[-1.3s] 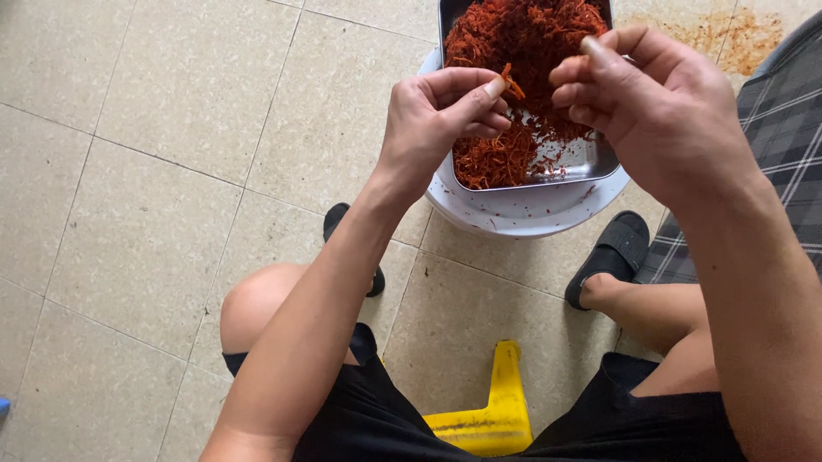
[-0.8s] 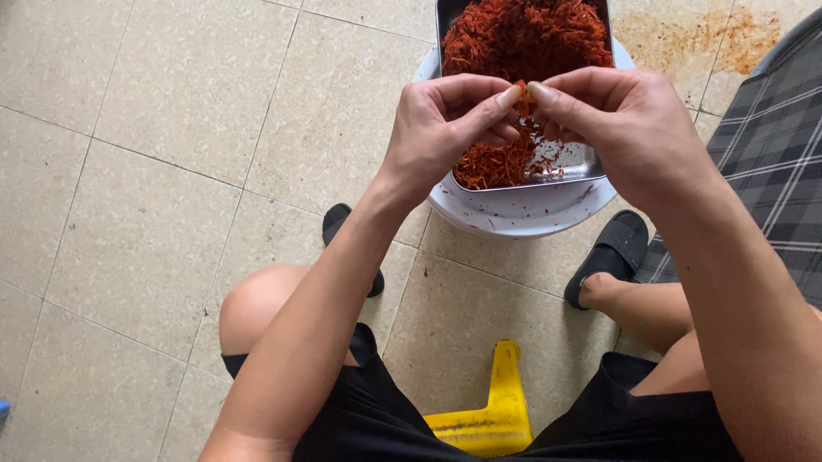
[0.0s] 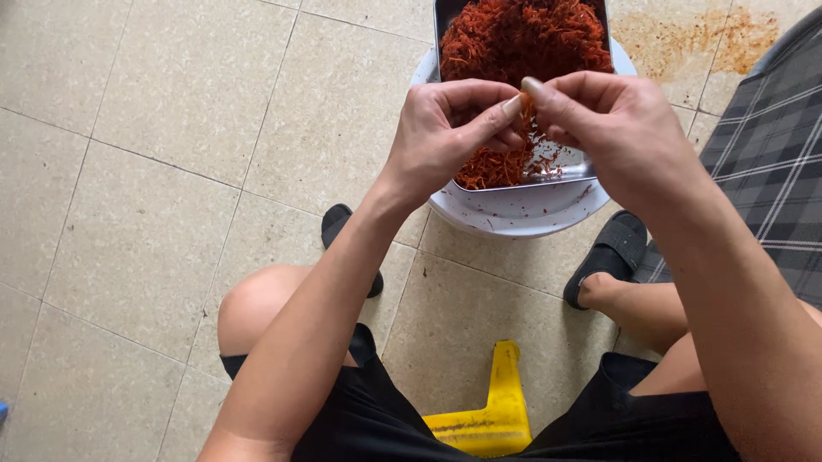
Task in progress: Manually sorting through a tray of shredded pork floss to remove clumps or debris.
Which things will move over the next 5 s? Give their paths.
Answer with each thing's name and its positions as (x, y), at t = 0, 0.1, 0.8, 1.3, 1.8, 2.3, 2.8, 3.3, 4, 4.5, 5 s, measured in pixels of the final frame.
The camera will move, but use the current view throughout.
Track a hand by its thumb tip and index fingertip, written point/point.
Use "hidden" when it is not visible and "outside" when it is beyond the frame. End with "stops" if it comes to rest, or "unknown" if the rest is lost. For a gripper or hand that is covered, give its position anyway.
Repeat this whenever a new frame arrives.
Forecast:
small clump of red pork floss: (525, 104) (525, 107) (518, 93) (513, 97) (521, 101) (518, 103) (523, 108) (538, 93) (461, 136) (475, 134) (512, 115)
left hand: (510, 105)/(521, 96) (512, 108)/(523, 97) (500, 94)/(511, 89) (500, 93)/(510, 88) (509, 107)/(520, 102) (505, 107)/(514, 105) (509, 111)/(520, 106) (483, 93)/(491, 104) (460, 72)/(482, 88) (449, 58)/(493, 66) (471, 67)/(509, 59)
right hand: (536, 92)/(525, 104) (537, 95)/(526, 106) (545, 85)/(533, 101) (565, 77)/(567, 67) (532, 101)/(528, 93) (529, 102)/(539, 103) (530, 103)/(530, 98) (549, 89)/(547, 84) (522, 132)/(544, 123) (494, 143)/(492, 116) (522, 110)/(532, 102)

